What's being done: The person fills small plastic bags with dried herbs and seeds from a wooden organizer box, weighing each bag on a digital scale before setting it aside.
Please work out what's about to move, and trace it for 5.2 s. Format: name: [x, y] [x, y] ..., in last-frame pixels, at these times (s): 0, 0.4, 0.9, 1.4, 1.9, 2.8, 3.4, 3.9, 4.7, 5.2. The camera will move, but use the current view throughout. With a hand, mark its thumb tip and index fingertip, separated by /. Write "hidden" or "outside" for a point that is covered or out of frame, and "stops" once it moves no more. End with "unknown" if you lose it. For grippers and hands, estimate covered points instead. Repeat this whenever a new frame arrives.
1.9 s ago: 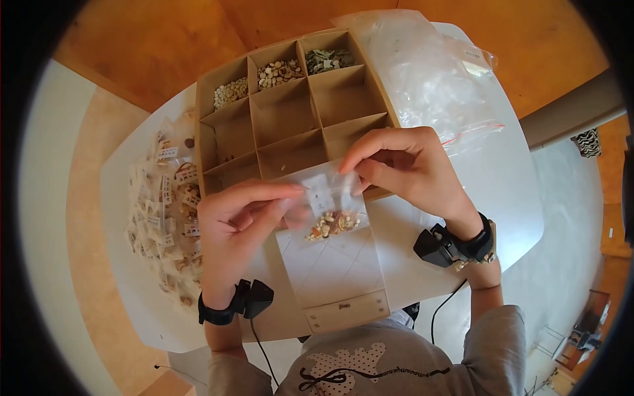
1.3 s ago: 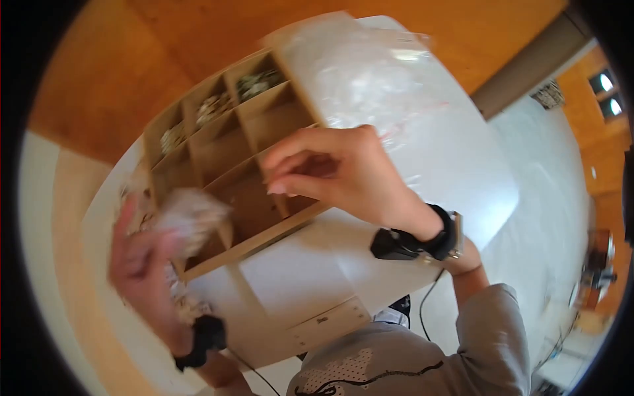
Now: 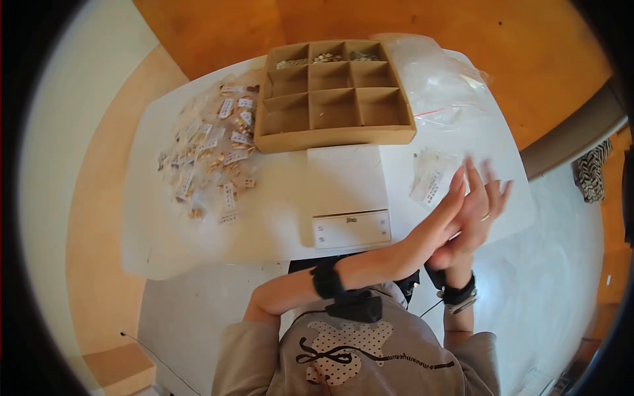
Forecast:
small labeled plastic bag for round herb slices: hidden hidden hidden hidden hidden [466, 162] [461, 172] [443, 168] [304, 130] [286, 118]
left hand: [447, 195]/[484, 185] [323, 156]/[321, 143] [230, 110]/[231, 110] [204, 116]/[210, 119] [189, 126]/[195, 127] [276, 114]/[277, 112] [417, 227]/[434, 194] [439, 170]/[430, 162] [313, 134]/[316, 135] [289, 123]/[297, 123]
right hand: [437, 231]/[457, 174] [469, 205]/[484, 185] [435, 193]/[453, 168] [439, 184]/[451, 170] [440, 185]/[451, 171] [475, 183]/[470, 170] [476, 171]/[458, 172] [478, 170]/[445, 157] [360, 98]/[355, 105] [344, 33]/[343, 27]

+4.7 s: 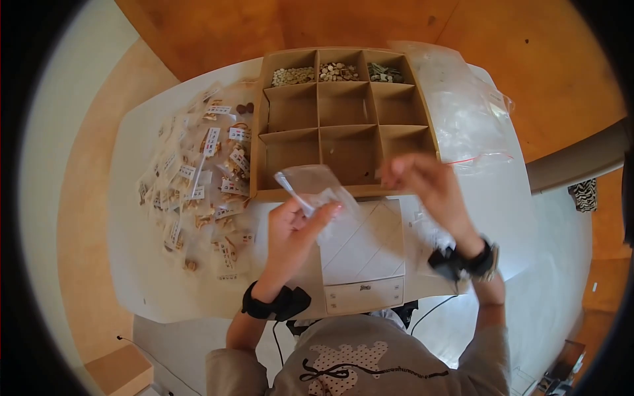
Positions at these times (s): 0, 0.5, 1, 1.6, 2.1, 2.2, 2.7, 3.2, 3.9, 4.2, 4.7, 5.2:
small labeled plastic bag for round herb slices: [319, 201] [293, 175] [289, 176] [295, 181] [304, 181] [303, 183] [313, 193] [321, 208] [312, 204] [311, 205] [307, 206] [297, 202]
pinch of round beige herb slices: hidden hidden hidden [341, 73] [317, 71] [302, 101] [309, 172] [322, 185] [309, 186] [312, 185] [305, 211] [299, 217]
left hand: [331, 209]/[334, 206] [299, 188]/[306, 180] [294, 190]/[299, 186] [298, 194]/[300, 193] [304, 195]/[304, 191] [305, 196]/[304, 196] [317, 210]/[303, 213] [329, 216]/[310, 197] [286, 186]/[306, 179] [285, 186]/[305, 179] [275, 186]/[298, 173] [264, 186]/[281, 161]
right hand: [396, 167]/[386, 168] [365, 42]/[363, 33] [344, 58]/[342, 43] [342, 68]/[339, 64] [318, 62]/[315, 56] [306, 91]/[299, 89] [319, 171]/[305, 162] [329, 198]/[320, 189] [313, 200]/[305, 182] [317, 203]/[307, 187] [308, 198]/[297, 183] [295, 194]/[283, 189]

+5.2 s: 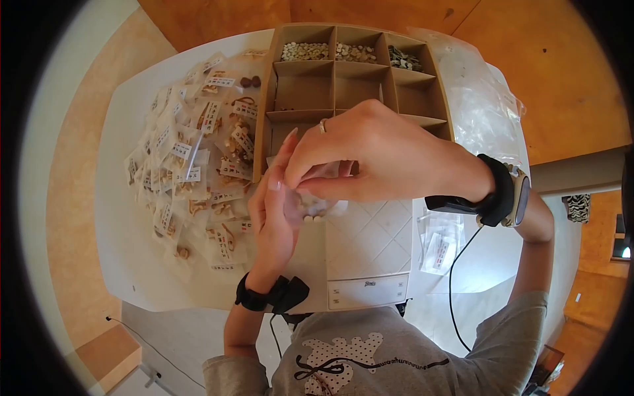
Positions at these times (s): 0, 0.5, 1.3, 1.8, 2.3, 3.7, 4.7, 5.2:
small labeled plastic bag for round herb slices: [315, 196] [319, 189] [305, 171] [308, 172] [321, 187] [388, 280] [371, 282] [301, 235]
pinch of round beige herb slices: [313, 211] [318, 209] [319, 197] [322, 199] [327, 206] [416, 294] [401, 294] hidden
left hand: [275, 174]/[294, 144] [278, 174]/[295, 144] [265, 162]/[288, 133] [271, 165]/[294, 137] [281, 165]/[299, 145] [390, 271]/[401, 266] [402, 278]/[398, 271] [285, 212]/[273, 174]
right hand: [319, 188]/[304, 182] [335, 190]/[330, 178] [346, 77]/[342, 59] [359, 58]/[353, 49] [318, 160]/[310, 158] [438, 275]/[437, 270] [434, 284]/[433, 271] [439, 255]/[449, 234]

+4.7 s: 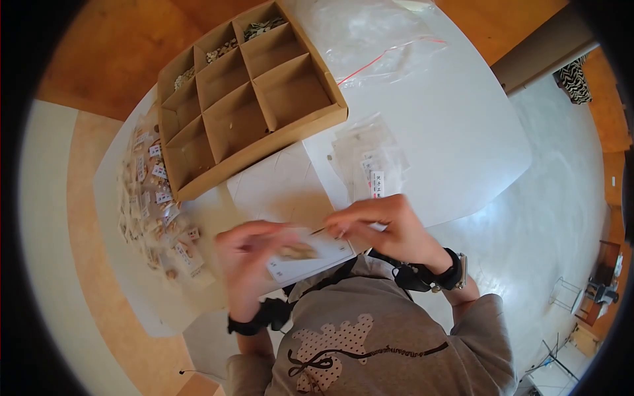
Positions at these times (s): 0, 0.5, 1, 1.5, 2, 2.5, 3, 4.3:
small labeled plastic bag for round herb slices: [305, 246] [222, 224] [160, 203] stops
small labeled plastic bag for pale seeds: hidden hidden [393, 161] [361, 167] [256, 167] [210, 160] [208, 161] [241, 179]
pinch of pale seeds: hidden hidden hidden hidden hidden hidden [174, 86] [192, 153]
left hand: [290, 234]/[285, 227] [187, 212]/[164, 189] [381, 233]/[377, 191] [356, 201]/[346, 178] [231, 188]/[237, 169] [186, 177]/[192, 168] [182, 175]/[192, 170] [212, 186]/[212, 180]
right hand: [348, 229]/[334, 215] [376, 191]/[374, 163] [438, 155]/[413, 147] [415, 165]/[360, 153] [263, 178]/[274, 170] [166, 82]/[162, 74] [166, 85]/[172, 84] [197, 167]/[200, 166]

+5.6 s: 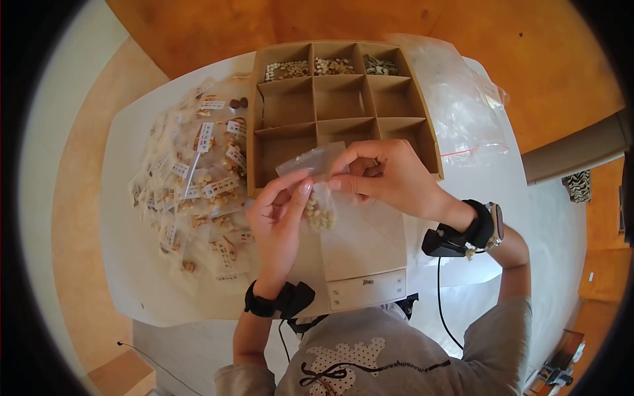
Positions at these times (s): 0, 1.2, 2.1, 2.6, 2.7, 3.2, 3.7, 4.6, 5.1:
small labeled plastic bag for pale seeds: [315, 186] [206, 167] stops
small labeled plastic bag for round herb slices: hidden hidden [461, 240] [329, 176] [321, 181] [316, 174] [325, 185] [349, 212] [333, 202]
pinch of round beige herb slices: hidden hidden hidden hidden hidden [329, 65] [333, 105] [347, 191] [331, 215]
left hand: [304, 187]/[304, 173] [409, 254]/[416, 213] [452, 244]/[451, 233] [347, 202]/[344, 192] [340, 200]/[338, 191] [330, 193]/[332, 185] [336, 200]/[337, 199] [353, 221]/[346, 208] [333, 204]/[328, 186]
right hand: [338, 188]/[337, 165] [440, 247]/[450, 225] [497, 226]/[460, 211] [370, 81]/[360, 90] [337, 56]/[334, 43] [325, 66]/[322, 58] [332, 95]/[319, 95] [357, 204]/[342, 195] [339, 189]/[339, 172]

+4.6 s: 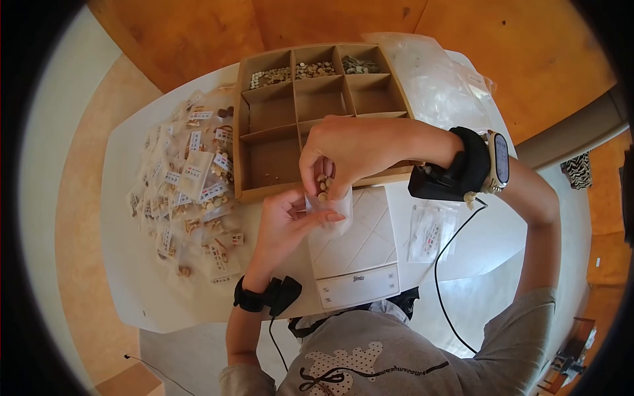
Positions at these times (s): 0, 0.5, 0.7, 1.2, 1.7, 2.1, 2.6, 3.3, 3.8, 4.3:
small labeled plastic bag for round herb slices: [330, 208] [309, 196] [303, 184] [371, 239] [393, 269] hidden hidden hidden hidden hidden
empty clear plastic bag with white label: hidden hidden hidden hidden hidden hidden [475, 221] [423, 214] [297, 163] [294, 169]
pinch of round beige herb slices: [324, 185] [311, 211] [313, 211] [371, 251] [392, 274] hidden hidden hidden hidden hidden
left hand: [334, 216]/[328, 204] [312, 200]/[306, 182] [308, 195]/[308, 179] [340, 217]/[346, 210] [369, 255]/[367, 244] [225, 193]/[206, 166] [422, 292]/[433, 250] [428, 231]/[422, 223] [295, 170]/[299, 168] [295, 178]/[298, 175]
right hand: [334, 197]/[319, 190] [308, 181]/[308, 165] [323, 165]/[341, 156] [394, 218]/[387, 216] [419, 251]/[419, 240] [427, 248]/[446, 217] [489, 220]/[473, 206] [443, 216]/[430, 214] [364, 60]/[362, 52] [365, 58]/[361, 50]

